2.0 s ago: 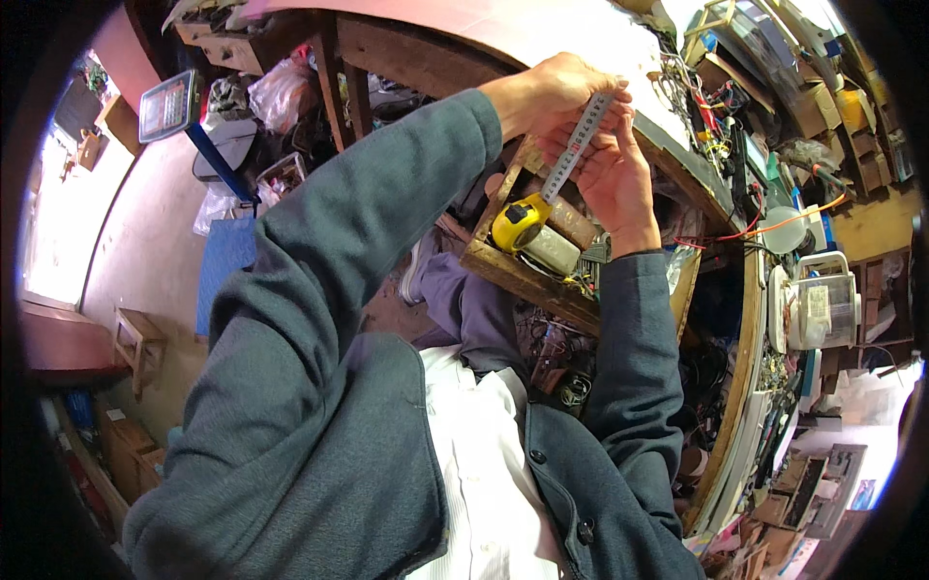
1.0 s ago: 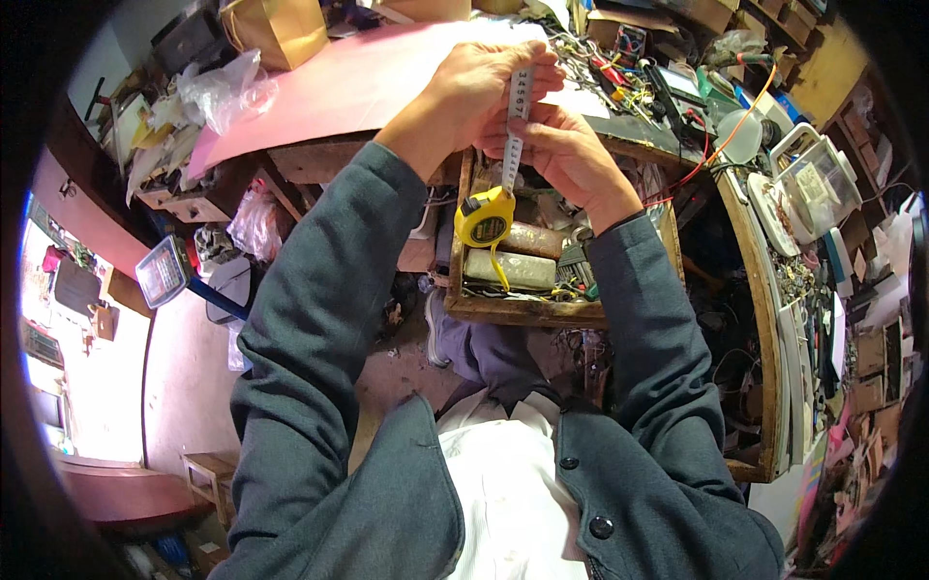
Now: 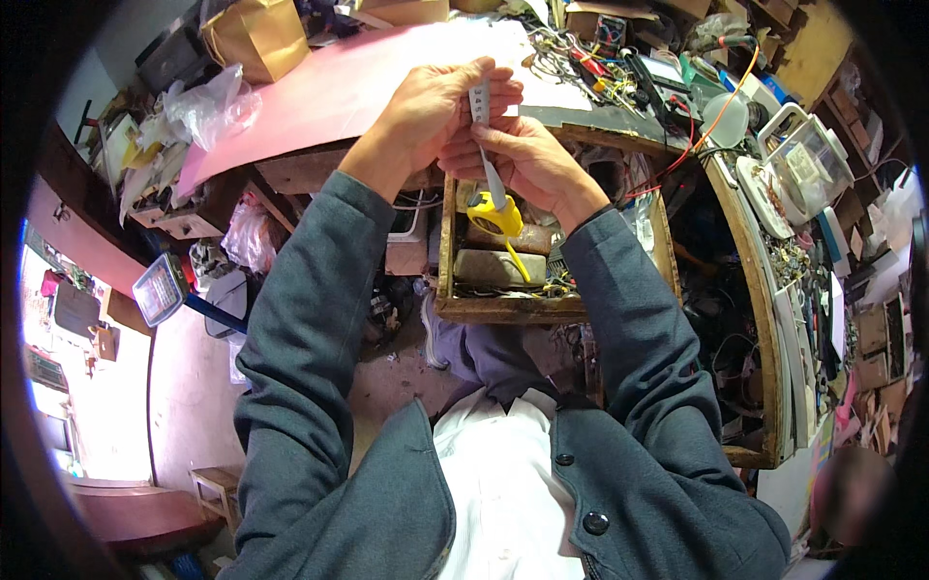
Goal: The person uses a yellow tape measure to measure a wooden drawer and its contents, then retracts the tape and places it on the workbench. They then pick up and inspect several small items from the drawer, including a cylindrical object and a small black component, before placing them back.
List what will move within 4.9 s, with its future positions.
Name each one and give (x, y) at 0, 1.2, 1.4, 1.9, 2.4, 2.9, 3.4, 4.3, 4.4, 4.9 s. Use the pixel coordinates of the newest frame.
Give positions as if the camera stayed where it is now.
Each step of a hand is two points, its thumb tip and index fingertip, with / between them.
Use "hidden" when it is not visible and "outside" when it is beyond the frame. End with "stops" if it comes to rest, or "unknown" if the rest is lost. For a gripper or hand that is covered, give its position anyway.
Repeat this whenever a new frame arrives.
yellow tape measure: (495, 215) (508, 246) (499, 232) (500, 236) (495, 261) (495, 252) (469, 258) (473, 258) (472, 259) (470, 266)
left hand: (484, 60)/(505, 73) (486, 72)/(512, 89) (485, 75)/(509, 91) (485, 83)/(509, 99) (486, 101)/(509, 113) (474, 101)/(498, 112) (476, 97)/(503, 109) (466, 99)/(495, 109) (468, 99)/(497, 111) (470, 103)/(497, 117)
right hand: (479, 123)/(454, 135) (485, 133)/(462, 145) (480, 140)/(461, 151) (475, 141)/(458, 151) (479, 162)/(462, 166) (466, 158)/(452, 164) (469, 157)/(452, 163) (466, 163)/(451, 170) (466, 163)/(452, 170) (466, 163)/(452, 177)

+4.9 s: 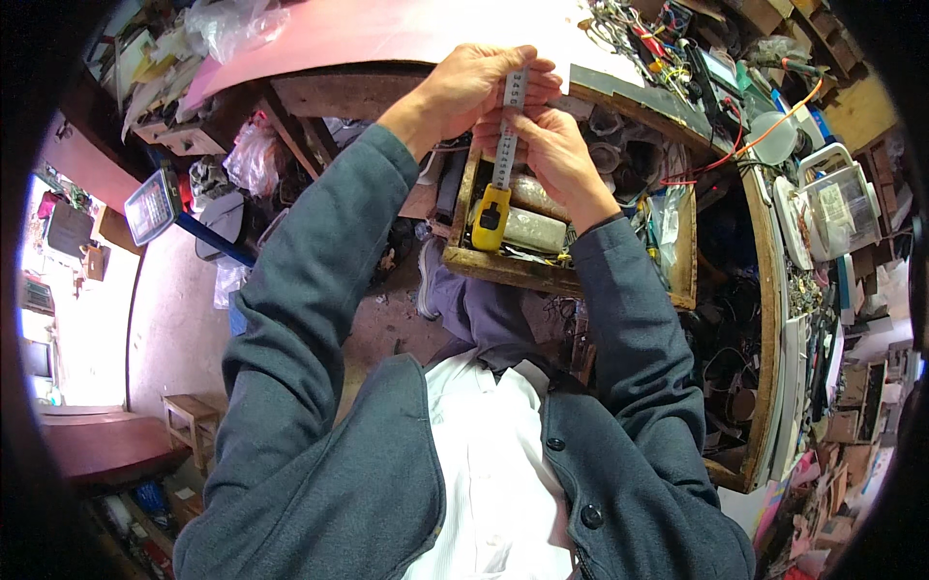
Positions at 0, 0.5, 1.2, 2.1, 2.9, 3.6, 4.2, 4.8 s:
yellow tape measure: (491, 217) (492, 219) (494, 209) (553, 180) (608, 168) (632, 164) (600, 173) (597, 172)
left hand: (527, 46)/(551, 68) (524, 50)/(547, 71) (525, 43)/(548, 65) (411, 73)/(444, 81) (463, 118)/(499, 121) (436, 123)/(467, 120) (454, 123)/(488, 125) (463, 123)/(496, 125)
right hand: (508, 109)/(488, 120) (544, 83)/(487, 110) (567, 77)/(490, 105) (550, 189)/(547, 166) (613, 168)/(605, 163) (638, 162)/(637, 156) (600, 178)/(602, 165) (597, 180)/(598, 164)

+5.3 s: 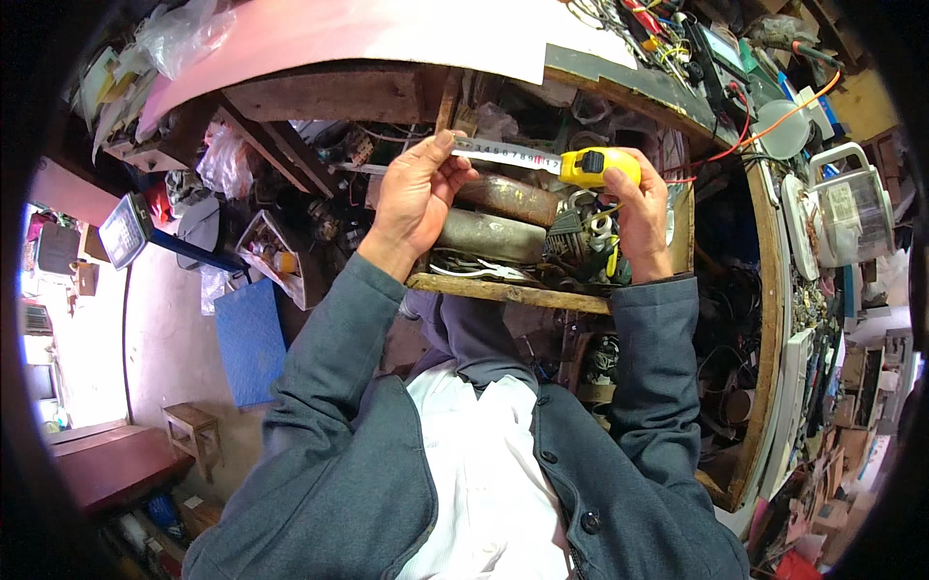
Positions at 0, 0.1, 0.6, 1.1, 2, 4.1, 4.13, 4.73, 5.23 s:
yellow tape measure: (599, 167) (593, 165) (613, 160) (581, 175) (487, 177) (494, 241) (494, 241) (462, 253) (453, 254)
left hand: (440, 135)/(457, 136) (433, 136)/(451, 135) (439, 133)/(450, 149) (438, 186)/(436, 206) (438, 324)/(455, 333) (445, 381)/(451, 370) (444, 381)/(448, 371) (366, 341)/(366, 343) (308, 341)/(318, 350)
right hand: (607, 168)/(603, 156) (601, 167)/(596, 156) (622, 159)/(618, 150) (586, 169)/(585, 160) (488, 229)/(505, 195) (464, 366)/(485, 264) (463, 367)/(484, 264) (422, 336)/(439, 265) (405, 335)/(430, 271)

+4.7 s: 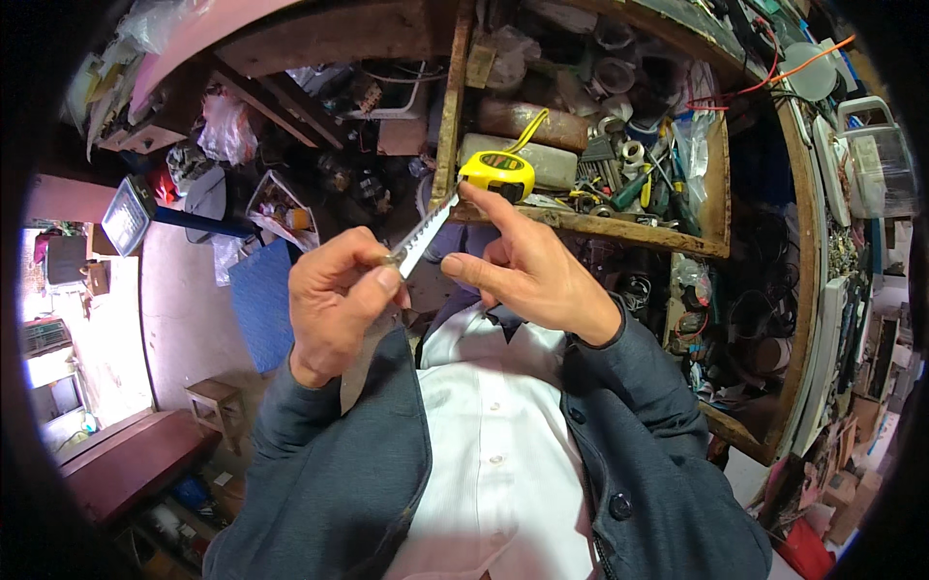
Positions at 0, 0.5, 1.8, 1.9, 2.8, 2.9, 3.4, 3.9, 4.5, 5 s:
yellow tape measure: (498, 175) (487, 177) (491, 173) (488, 172) (485, 182) (485, 179) (603, 106) (583, 111) (567, 112) (559, 121)
left hand: (393, 278)/(393, 281) (326, 284)/(338, 294) (381, 343)/(380, 331) (382, 347)/(381, 335) (364, 288)/(358, 300) (353, 266)/(348, 284) (410, 132)/(404, 164) (522, 119)/(513, 145) (514, 119)/(515, 152) (533, 159)/(519, 161)
right hand: (455, 271)/(469, 194) (436, 271)/(459, 201) (394, 335)/(451, 215) (394, 338)/(448, 217) (521, 194)/(465, 157) (514, 199)/(474, 156) (615, 89)/(587, 81) (592, 93)/(576, 81) (576, 88)/(562, 85) (556, 127)/(546, 94)

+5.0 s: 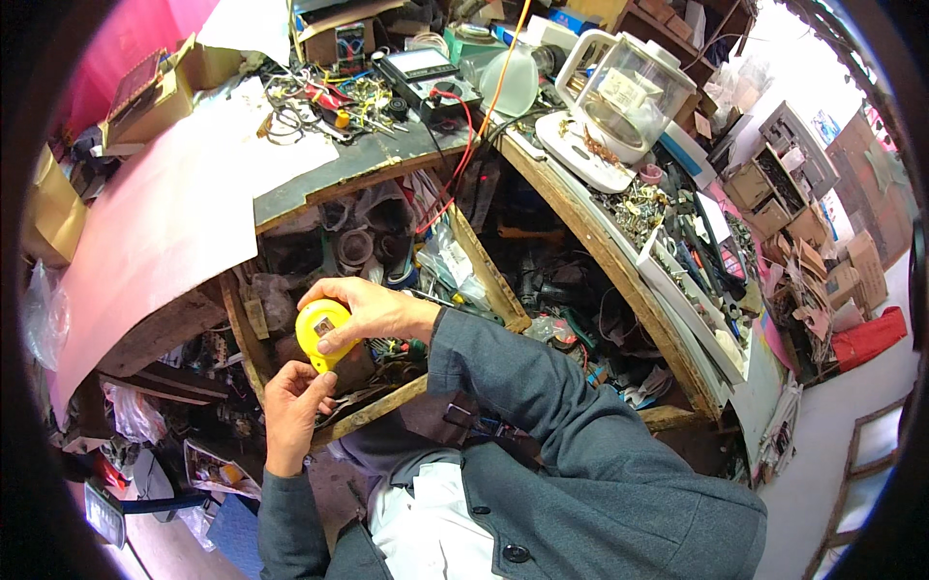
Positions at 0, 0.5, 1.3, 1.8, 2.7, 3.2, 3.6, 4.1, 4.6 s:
right hand: (317, 349)/(305, 316) (318, 338)/(319, 322) (317, 336)/(318, 318) (315, 332)/(316, 316) (318, 331)/(320, 316) stops

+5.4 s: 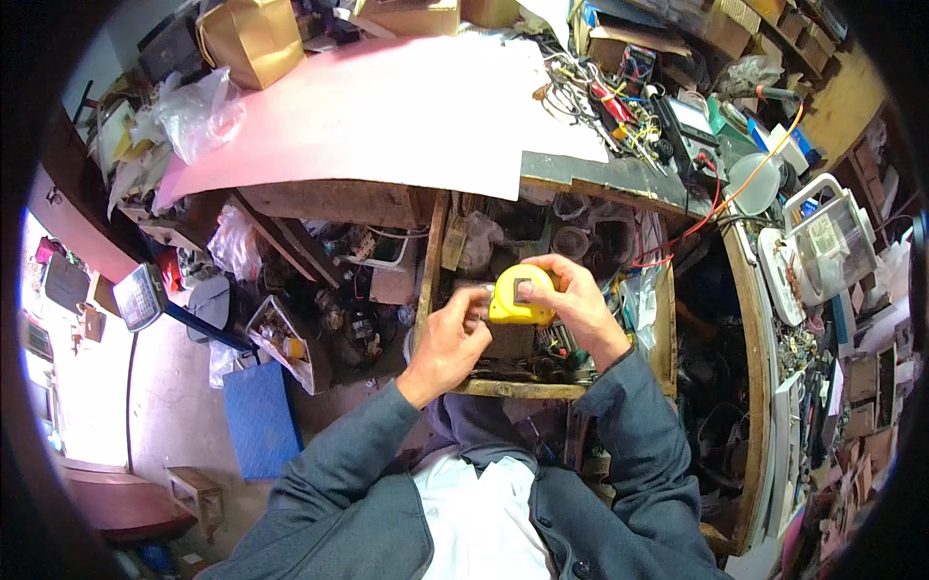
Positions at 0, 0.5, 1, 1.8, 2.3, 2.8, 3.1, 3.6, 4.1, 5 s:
yellow tape measure: (521, 296) (532, 286) (524, 289) (506, 297) (494, 301) (502, 299) (497, 305) stops
left hand: (480, 324)/(485, 294) (471, 305)/(465, 272) (475, 307)/(469, 277) (469, 305)/(475, 299) (459, 311)/(470, 300) (464, 301)/(472, 290) (481, 312)/(479, 301) (483, 308)/(479, 316) stops
right hand: (522, 288)/(523, 269) (538, 269)/(536, 258) (534, 273)/(532, 263) (509, 318)/(505, 271) (510, 326)/(502, 284) (504, 318)/(500, 273) (498, 319)/(494, 283) (491, 346)/(485, 270) (490, 345)/(483, 280) (491, 343)/(484, 288)

